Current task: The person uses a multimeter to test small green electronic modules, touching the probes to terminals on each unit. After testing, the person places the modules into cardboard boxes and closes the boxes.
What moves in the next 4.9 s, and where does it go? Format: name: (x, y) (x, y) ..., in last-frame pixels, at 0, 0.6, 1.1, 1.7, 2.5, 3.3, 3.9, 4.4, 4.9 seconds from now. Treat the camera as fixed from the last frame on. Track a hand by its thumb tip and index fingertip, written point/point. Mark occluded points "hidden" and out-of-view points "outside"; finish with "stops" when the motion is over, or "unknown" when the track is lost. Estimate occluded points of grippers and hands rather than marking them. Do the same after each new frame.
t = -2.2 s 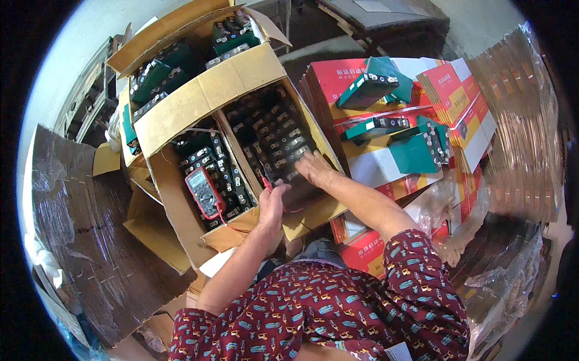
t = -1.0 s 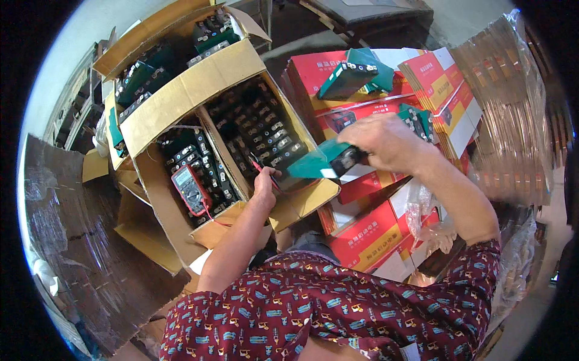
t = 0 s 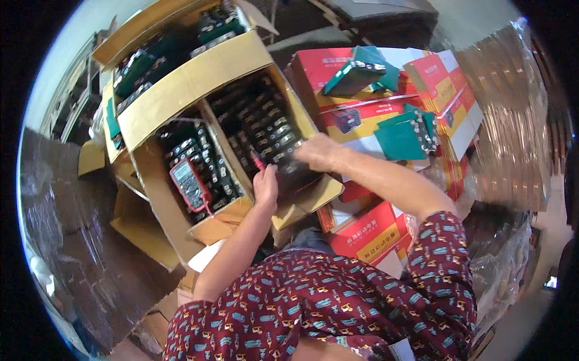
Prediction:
red multimeter probe: (258, 162) (260, 178) (256, 208) (256, 218) (255, 224) (261, 223) (262, 218) (262, 226) (259, 234)
black multimeter probe: (261, 159) (263, 175) (261, 203) (262, 214) (260, 221) (265, 218) (267, 215) (267, 221) (265, 230)
pair of green battery cells: (404, 139) (404, 139) (400, 139) (403, 148) (294, 182) (291, 176) stops
green battery cell: hidden hidden hidden hidden (413, 136) (413, 136) (408, 132) (383, 157) (276, 168)
left hand: (273, 164)/(278, 174) (275, 180)/(278, 185) (271, 211)/(277, 221) (271, 222)/(273, 233) (270, 227)/(278, 232) (273, 232)/(281, 236) (278, 222)/(283, 228) (276, 231)/(283, 234) (275, 238)/(275, 244)
right hand: (310, 161)/(308, 159) (387, 122)/(403, 105) (402, 137)/(418, 120) (422, 163)/(433, 126) (308, 183)/(292, 170) (285, 197)/(282, 167) (418, 124)/(437, 117) (405, 159)/(403, 147) (274, 182)/(281, 175)

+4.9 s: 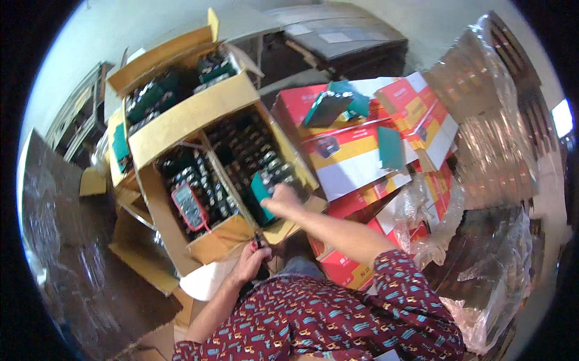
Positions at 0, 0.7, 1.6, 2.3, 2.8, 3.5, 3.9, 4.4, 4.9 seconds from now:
red multimeter probe: (253, 246) (249, 242) hidden (222, 229) (225, 233) (225, 230) (221, 232) (211, 226) (208, 230)
black multimeter probe: (259, 243) (252, 237) hidden (225, 225) (229, 229) (229, 225) (225, 228) hidden hidden
green battery cell: (267, 191) (287, 211) stops
green battery cell: (327, 108) (324, 113) (310, 127) (216, 67) (198, 49) (200, 56) (205, 83) (198, 77) hidden
left hand: (268, 250)/(268, 256) (262, 244)/(272, 243) (257, 233)/(269, 231) (233, 223)/(242, 226) (237, 227)/(246, 227) (236, 225)/(244, 230) (233, 227)/(242, 232) (228, 225)/(235, 229) (217, 227)/(221, 232)
right hand: (265, 203)/(272, 198) (337, 114)/(334, 94) (324, 121)/(332, 113) (229, 55)/(230, 57) (203, 43)/(216, 43) (201, 46)/(210, 45) (196, 76)/(197, 64) (193, 82)/(192, 69) (393, 170)/(399, 175)

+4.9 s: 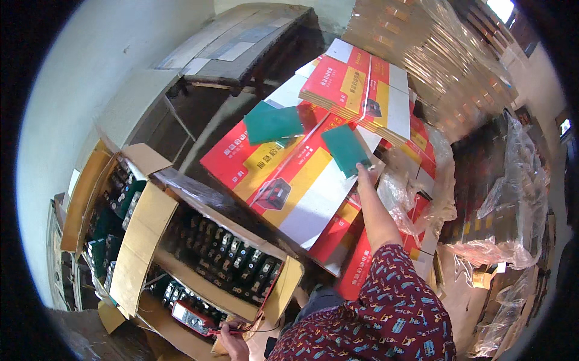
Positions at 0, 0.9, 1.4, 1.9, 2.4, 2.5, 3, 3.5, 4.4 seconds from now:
red multimeter probe: (217, 332) (215, 335) (222, 334) (226, 324) (232, 327) (231, 329) (223, 332) (227, 333) (219, 343)
green battery cell: (346, 150) (337, 153) (328, 156) (275, 164) (88, 242) (96, 247) (101, 254) hidden hidden
green battery cell: (275, 125) (275, 125) (275, 125) (275, 125) (275, 125) (275, 125) (275, 125) (269, 126) (266, 135)
left hand: (222, 325)/(228, 326) (223, 328)/(230, 327) (230, 328)/(238, 328) (233, 317)/(241, 314) (236, 320)/(245, 315) (236, 322)/(245, 319) (230, 325)/(240, 324) (238, 325)/(237, 319) (231, 339)/(228, 335)
right hand: (356, 164)/(365, 164) (352, 164)/(355, 163) (335, 177)/(342, 170) (292, 154)/(291, 145) (90, 229)/(84, 216) (95, 234)/(88, 223) (111, 260)/(105, 254) (273, 147)/(282, 136) (282, 132)/(291, 135)

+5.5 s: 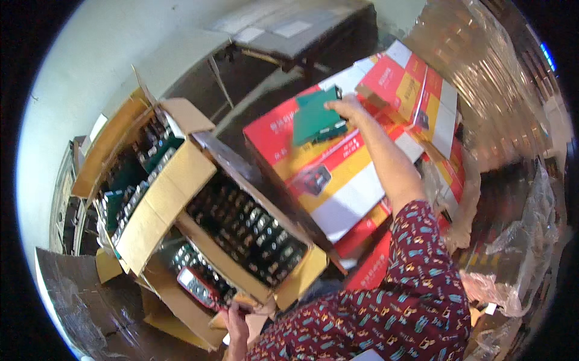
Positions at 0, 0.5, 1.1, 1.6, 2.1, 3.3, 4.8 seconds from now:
red multimeter probe: (223, 308) (279, 239) (328, 191) hidden hidden (341, 192) (359, 185)
black multimeter probe: hidden (286, 232) (341, 194) (379, 191) (377, 182) (363, 174) (372, 165)
green battery cell: (318, 112) (327, 171) stops
left hand: (232, 303)/(239, 306) (289, 244)/(295, 240) (333, 197)/(334, 202) (330, 196)/(330, 182) (343, 195)/(341, 175) (346, 191)/(345, 178) (357, 188)/(353, 184)
right hand: (325, 107)/(331, 106) (336, 171)/(344, 157) (347, 203)/(348, 187) (372, 182)/(378, 172) (370, 175)/(371, 163) (351, 166)/(350, 158) (359, 159)/(356, 153)

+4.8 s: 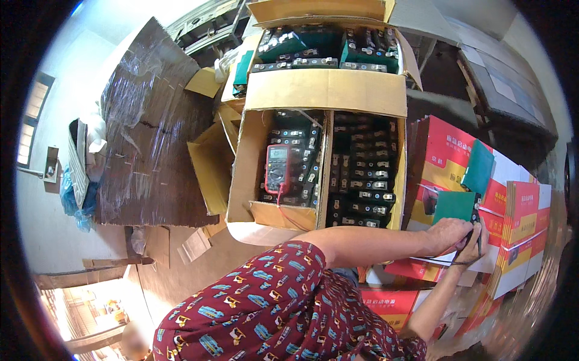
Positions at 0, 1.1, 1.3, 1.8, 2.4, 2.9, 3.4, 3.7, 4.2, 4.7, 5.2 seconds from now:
red multimeter probe: (463, 241) (393, 194) (391, 194) hidden hidden (432, 247) (436, 255) (449, 263) (456, 257) stops
black multimeter probe: (479, 239) (399, 193) (397, 192) (412, 202) (421, 226) (442, 248) (450, 256) (460, 261) (461, 272) stops
green battery cell: (479, 167) (476, 163) (481, 164) (473, 236) (459, 247) (463, 246) (463, 249) (469, 250) stops
left hand: (461, 241)/(461, 236) (395, 196)/(396, 198) (391, 194)/(394, 196) (406, 204)/(410, 206) (413, 227)/(415, 229) (434, 250)/(433, 251) (444, 262)/(447, 254) (453, 266)/(463, 258) (459, 264)/(466, 253) stops
right hand: (478, 226)/(479, 221) (453, 179)/(480, 172) (464, 181)/(485, 171) (479, 232)/(487, 227) (456, 247)/(485, 229) (476, 249)/(490, 242) (474, 256)/(486, 256) (459, 261)/(471, 261) (467, 263)/(478, 264) (470, 266)/(476, 262) (473, 265)/(476, 264)

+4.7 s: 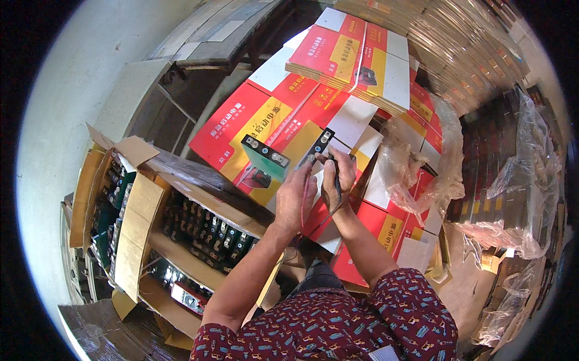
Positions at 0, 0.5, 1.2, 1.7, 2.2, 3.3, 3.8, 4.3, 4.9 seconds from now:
red multimeter probe: (308, 179) (309, 183) hidden hidden (315, 186) (233, 265) (233, 286) (226, 302) (210, 333)
black multimeter probe: (336, 174) (335, 173) (349, 158) (351, 150) (335, 169) (232, 258) (230, 279) (222, 296) (209, 329)
green battery cell: (264, 158) (264, 158) (264, 158) (264, 158) (264, 158) (264, 158) (264, 158) (277, 159) (280, 158)
green battery cell: (316, 150) (316, 150) (316, 150) (316, 150) (316, 150) (326, 157) (307, 110) (297, 105) (298, 106)
left hand: (313, 179)/(309, 164) (312, 181)/(310, 166) (327, 178)/(323, 166) (332, 171)/(325, 162) (321, 183)/(319, 161) (218, 259)/(233, 244) (238, 291)/(239, 279) (231, 307)/(229, 295) (216, 336)/(204, 325)
right hand: (329, 161)/(329, 150) (325, 159)/(330, 150) (339, 151)/(339, 145) (341, 144)/(341, 139) (328, 164)/(328, 153) (338, 153)/(336, 139) (300, 116)/(297, 108) (289, 122)/(290, 95) (292, 130)/(289, 113)

